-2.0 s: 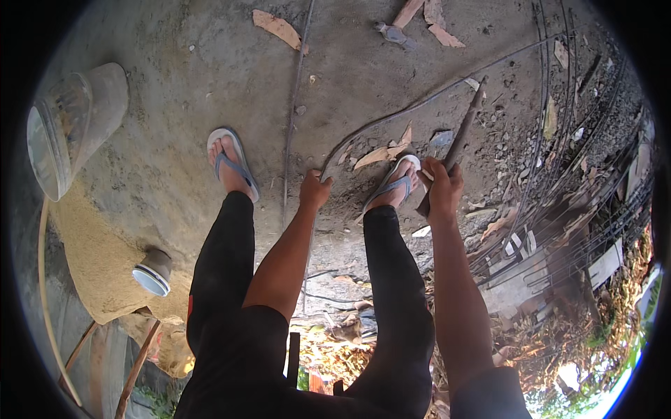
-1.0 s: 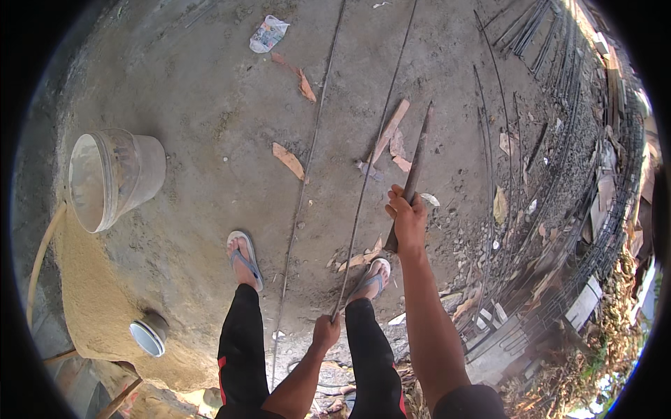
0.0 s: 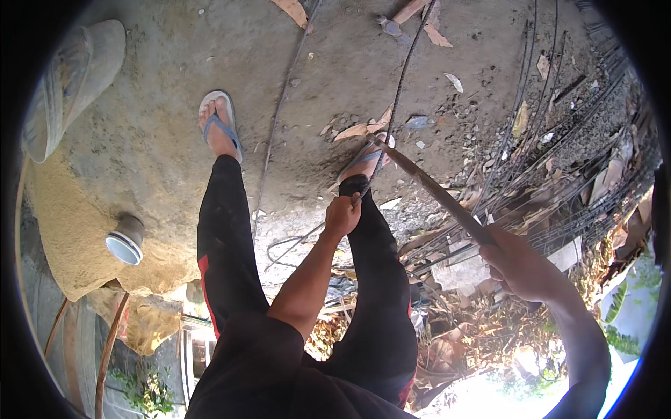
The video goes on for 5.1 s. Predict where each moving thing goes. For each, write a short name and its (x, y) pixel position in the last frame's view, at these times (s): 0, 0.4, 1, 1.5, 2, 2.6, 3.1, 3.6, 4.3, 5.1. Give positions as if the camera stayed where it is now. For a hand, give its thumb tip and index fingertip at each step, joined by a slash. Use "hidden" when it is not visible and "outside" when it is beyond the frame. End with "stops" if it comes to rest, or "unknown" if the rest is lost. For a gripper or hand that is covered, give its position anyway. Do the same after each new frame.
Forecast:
long bent steel rebar rod: (389, 131) (385, 127) (385, 124) (386, 124) (369, 118) (338, 122) (319, 128) (314, 126) (324, 123) (280, 140)
rusty metal rebar bending bar: (456, 209) (446, 200) (428, 188) (430, 184) (409, 178) (367, 185) (343, 199) (337, 203) (323, 200) (370, 183)
left hand: (360, 194)/(352, 210) (351, 192)/(344, 211) (351, 184)/(345, 202) (356, 187)/(348, 203) (343, 180)/(337, 194) (323, 182)/(317, 191) (316, 176)/(308, 186) (311, 174)/(305, 184) (333, 178)/(329, 192) (292, 171)/(280, 171)
right hand: (485, 250)/(488, 253) (471, 246)/(468, 240) (447, 229)/(453, 238) (453, 228)/(461, 238) (425, 220)/(438, 231) (376, 220)/(387, 224) (345, 225)/(356, 226) (334, 225)/(345, 226) (319, 218)/(328, 209) (355, 223)/(356, 226)

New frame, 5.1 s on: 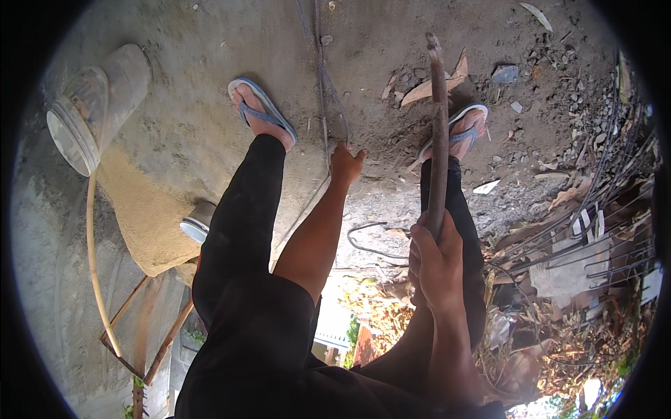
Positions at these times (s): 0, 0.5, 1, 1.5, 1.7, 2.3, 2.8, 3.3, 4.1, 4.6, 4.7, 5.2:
long bent steel rebar rod: (342, 113) (299, 84) (287, 88) (392, 102) (359, 95) (416, 69) (398, 58) (403, 48) (371, 53) (339, 53) (338, 54) (408, 57)
rusty metal rebar bending bar: (439, 162) (423, 174) (412, 180) (445, 173) (482, 189) (480, 253) (429, 194) (415, 141) (334, 163) (309, 162) (297, 171) (346, 196)
left hand: (360, 149)/(347, 149) (336, 243)/(342, 275) (328, 237)/(343, 283) (406, 132)/(402, 167) (377, 151)/(377, 184) (407, 134)/(406, 150) (389, 121)/(391, 138) (391, 114)/(393, 127) (371, 111)/(367, 119) (348, 120)/(344, 126) (343, 123)/(341, 127) (392, 140)/(387, 143)
right hand: (415, 225)/(417, 229) (402, 213)/(409, 218) (389, 214)/(388, 215) (418, 203)/(416, 201) (461, 229)/(460, 234) (505, 365)/(530, 331) (481, 370)/(521, 325) (448, 263)/(474, 258) (330, 230)/(348, 233) (306, 211)/(318, 211) (288, 219)/(301, 221) (341, 257)/(362, 289)

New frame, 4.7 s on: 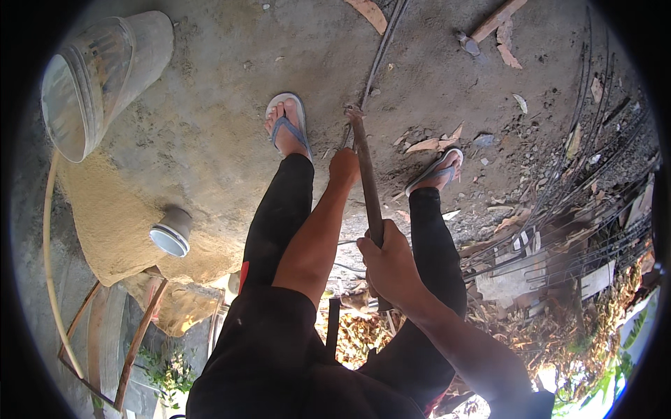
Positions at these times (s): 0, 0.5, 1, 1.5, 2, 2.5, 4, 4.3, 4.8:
long bent steel rebar rod: (365, 97) (422, 118) (415, 119) (398, 110) (386, 105) (376, 105) (383, 101) (378, 94) (373, 95)
rusty metal rebar bending bar: (373, 204) (449, 230) (461, 230) (426, 216) (417, 208) (410, 208) (381, 182) (375, 177) (348, 171)
left hand: (358, 158)/(352, 160) (398, 178)/(392, 180) (392, 183)/(389, 182) (381, 172)/(374, 173) (374, 165)/(368, 165) (370, 165)/(363, 163) (392, 163)/(390, 177) (385, 161)/(381, 175) (359, 163)/(352, 176)
right hand: (366, 239)/(373, 240) (448, 259)/(452, 274) (464, 258)/(467, 276) (420, 249)/(429, 258) (408, 236)/(417, 247) (402, 239)/(406, 243) (379, 210)/(378, 204) (372, 202)/(372, 195) (337, 201)/(342, 193)

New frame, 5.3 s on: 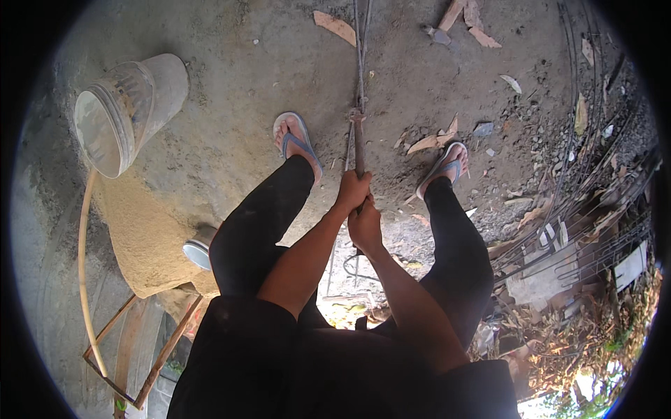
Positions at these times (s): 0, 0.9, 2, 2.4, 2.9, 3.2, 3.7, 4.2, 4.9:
long bent steel rebar rod: (362, 96) (385, 128) (385, 128) (390, 91) (422, 83) (416, 91) (418, 96) (404, 103) (404, 112)
rusty metal rebar bending bar: (360, 176) (424, 167) (474, 100) (380, 56) (459, 12) (526, 89) (498, 95) (500, 101) (484, 128)
left hand: (370, 171)/(366, 186) (328, 180)/(331, 184) (374, 226)/(365, 225) (371, 201)/(366, 204) (374, 190)/(370, 195) (383, 179)/(379, 184) (385, 177)/(382, 182) (375, 184)/(374, 187) (374, 189)/(373, 192)
right hand: (357, 203)/(362, 195) (422, 182)/(428, 195) (484, 135)/(495, 142) (371, 64)/(375, 67) (450, 28)/(447, 30) (525, 104)/(531, 108) (519, 124)/(527, 114) (519, 127)/(526, 115) (500, 145)/(502, 139)

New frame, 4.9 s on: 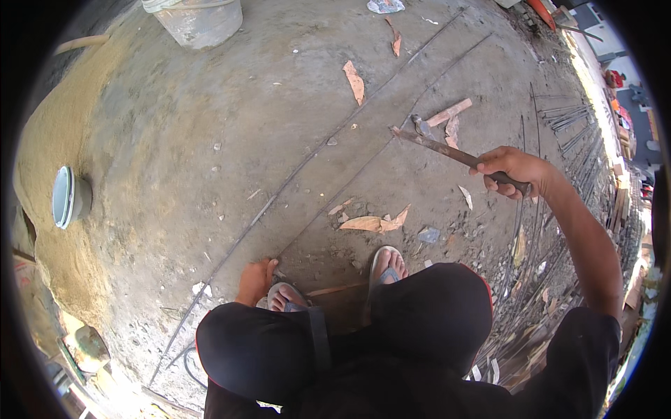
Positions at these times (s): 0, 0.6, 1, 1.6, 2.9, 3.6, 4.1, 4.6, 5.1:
long bent steel rebar rod: (362, 171) (344, 173) (344, 173) (427, 86) (410, 82) (407, 87) (388, 109) (390, 113) (432, 78)
rusty metal rebar bending bar: (461, 156) (423, 158) (395, 144) (352, 157) (338, 152) (334, 156) (445, 113) (458, 119) (460, 119)
left hand: (273, 262)/(268, 269) (258, 212)/(259, 224) (406, 121)/(377, 150) (354, 177)/(330, 187) (343, 168)/(320, 178) (342, 166)/(320, 177) (336, 157)/(320, 153) (344, 156)/(334, 157) (377, 121)/(368, 125)
right hand: (477, 169)/(475, 177) (432, 170)/(435, 180) (382, 152)/(383, 160) (347, 140)/(364, 163) (311, 122)/(339, 162) (300, 144)/(331, 171) (446, 113)/(438, 120) (458, 117)/(455, 126) (458, 115)/(455, 124)

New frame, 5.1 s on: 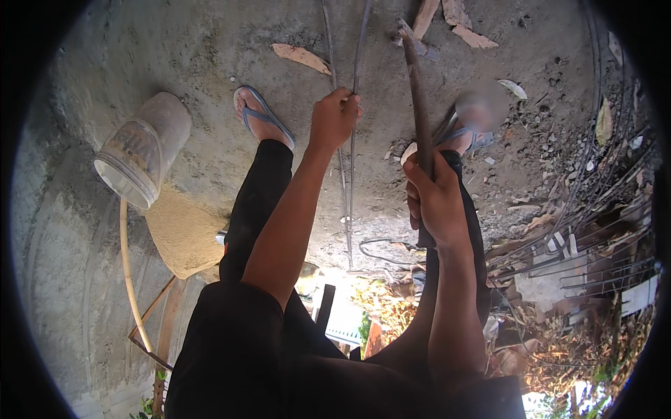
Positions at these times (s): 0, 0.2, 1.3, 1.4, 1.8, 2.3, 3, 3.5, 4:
long bent steel rebar rod: (355, 75) (390, 110) (384, 59) (383, 62) (346, 75) (331, 74) (353, 66) (361, 54) (319, 42)
rusty metal rebar bending bar: (423, 131) (434, 131) (439, 123) (439, 117) (434, 104) (409, 111) (378, 136) (378, 121) (367, 135)
left hand: (357, 99)/(353, 99) (351, 92)/(339, 88) (388, 102)/(381, 102) (385, 115)/(378, 115) (354, 156)/(343, 155) (343, 115)/(333, 115) (352, 121)/(349, 118) (353, 122)/(352, 117) (352, 99)/(366, 117)
right hand: (407, 161)/(409, 168) (417, 163)/(418, 168) (422, 165)/(424, 170) (421, 163)/(423, 168) (423, 168)/(424, 170) (401, 167)/(408, 171) (392, 185)/(406, 164) (385, 164)/(406, 150) (354, 169)/(374, 164)

